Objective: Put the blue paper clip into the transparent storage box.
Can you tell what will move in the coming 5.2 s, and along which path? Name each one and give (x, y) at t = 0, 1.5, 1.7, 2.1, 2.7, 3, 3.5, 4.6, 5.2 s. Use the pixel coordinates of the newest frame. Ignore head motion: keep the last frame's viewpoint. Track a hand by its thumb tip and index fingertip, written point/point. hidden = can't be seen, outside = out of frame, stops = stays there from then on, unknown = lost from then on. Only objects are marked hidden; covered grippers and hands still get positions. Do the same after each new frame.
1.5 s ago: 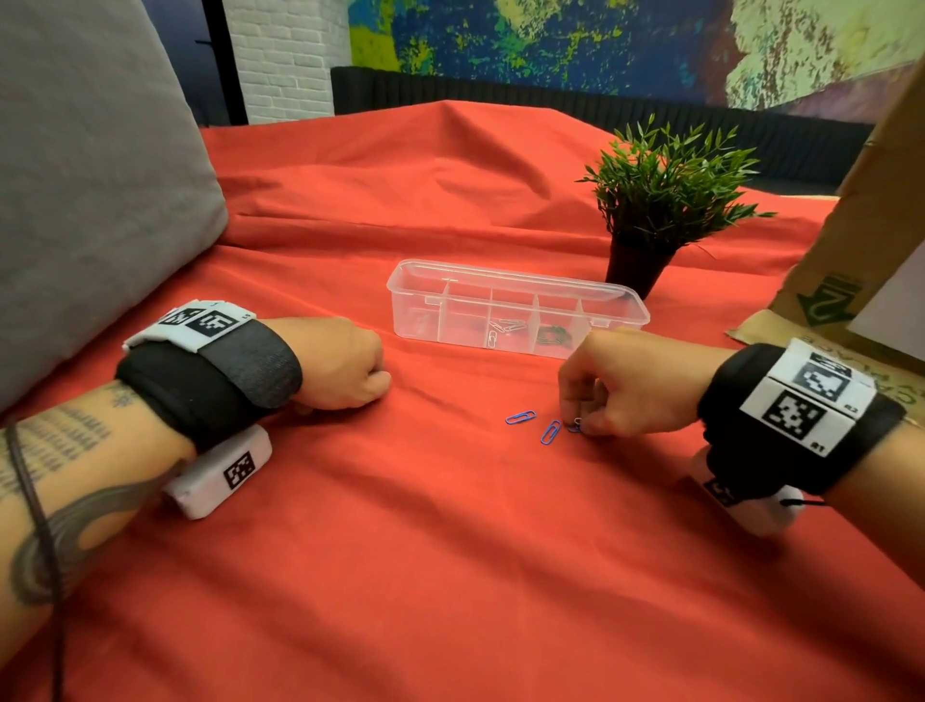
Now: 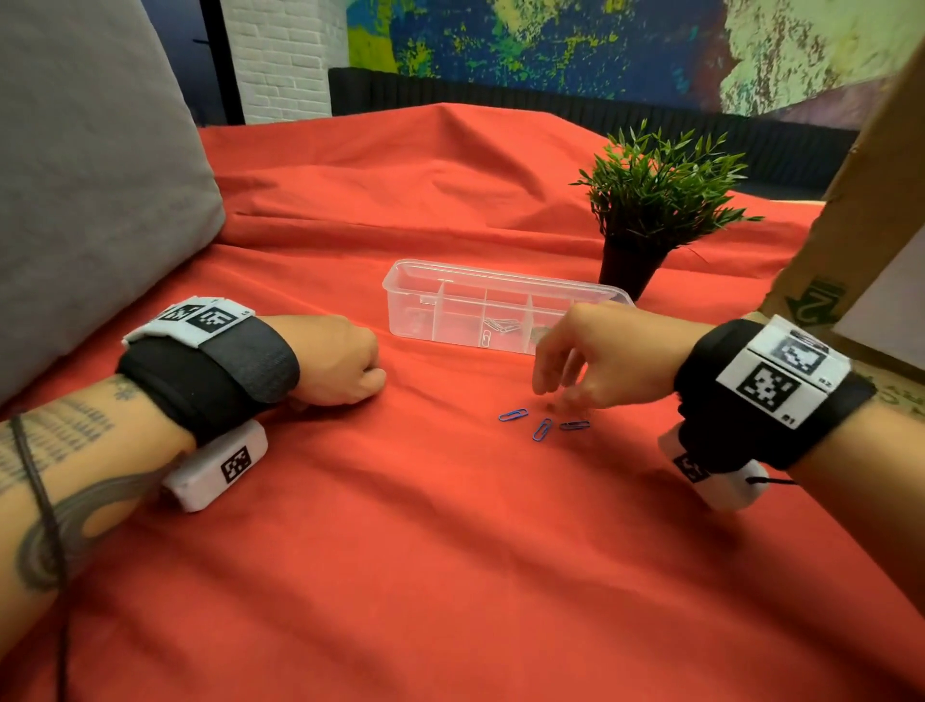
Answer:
blue paper clip: (575, 426) (575, 426) (575, 426) (575, 426) (561, 425) (561, 425) (523, 318) (454, 317) (454, 317)
blue paper clip: (513, 415) (513, 415) (513, 415) (513, 415) (513, 415) (513, 415) (513, 415) (513, 415) (505, 363)
reddish paper clip: (556, 404) (440, 270) hidden hidden hidden hidden hidden hidden hidden
right hand: (556, 400)/(538, 394) (451, 255)/(426, 259) (447, 251)/(417, 259) (515, 355)/(506, 361) (582, 421)/(560, 423) (573, 429)/(560, 425) (535, 330)/(540, 321) (537, 442)/(504, 412) (536, 418)/(525, 421)

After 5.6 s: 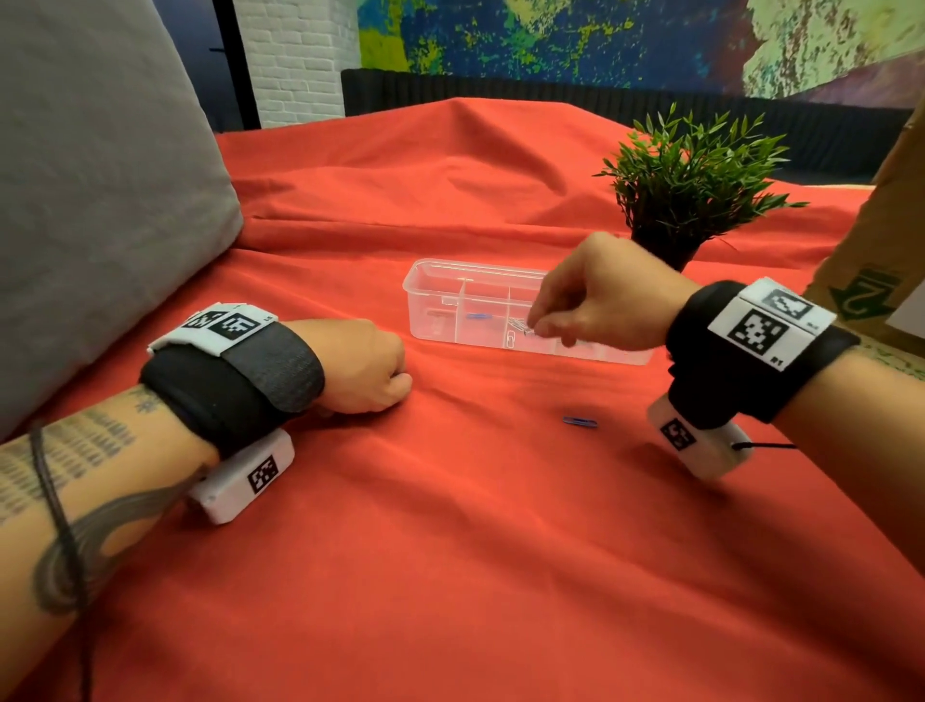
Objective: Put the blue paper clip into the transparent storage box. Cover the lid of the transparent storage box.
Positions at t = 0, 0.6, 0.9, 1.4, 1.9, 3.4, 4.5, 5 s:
blue paper clip: (529, 330) (481, 318) (481, 318) (481, 318) (481, 318) hidden hidden hidden
blue paper clip: (581, 423) (581, 423) (581, 423) (570, 419) (559, 416) (480, 415) stops
transparent storage box with hinged lid: (530, 310) (530, 310) (530, 310) (530, 310) (530, 310) (537, 312) (539, 383) (556, 417)
left hand: (405, 376)/(361, 393) (406, 375)/(365, 390) (407, 377)/(362, 394) (406, 375)/(363, 394) (407, 375)/(364, 394) (409, 257)/(395, 291) (396, 308)/(409, 284) (448, 314)/(410, 336)
right hand: (542, 330)/(535, 331) (535, 262)/(512, 267) (560, 373)/(544, 367) (584, 419)/(553, 421) (576, 411)/(544, 422) (644, 303)/(642, 295) (693, 318)/(717, 275) (700, 408)/(682, 369)

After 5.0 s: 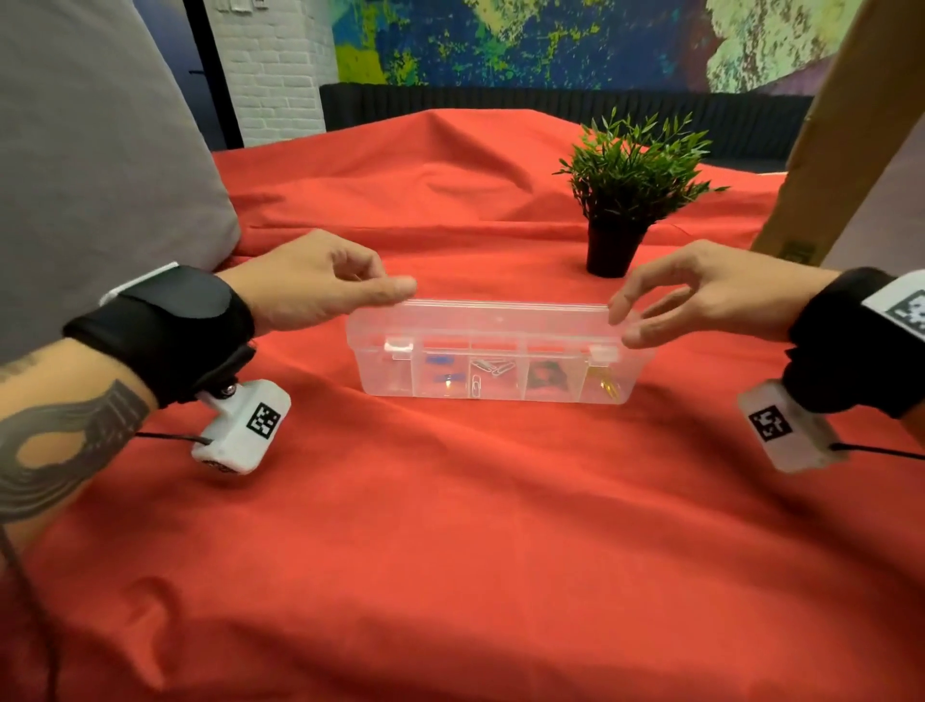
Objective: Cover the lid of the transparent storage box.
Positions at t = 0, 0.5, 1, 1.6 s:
left hand: (416, 283)/(391, 310) (423, 355)/(395, 339) (443, 363)/(404, 336) (431, 370)/(388, 336)
right hand: (615, 347)/(609, 323) (588, 373)/(584, 334) (586, 370)/(588, 332) (581, 373)/(576, 324)

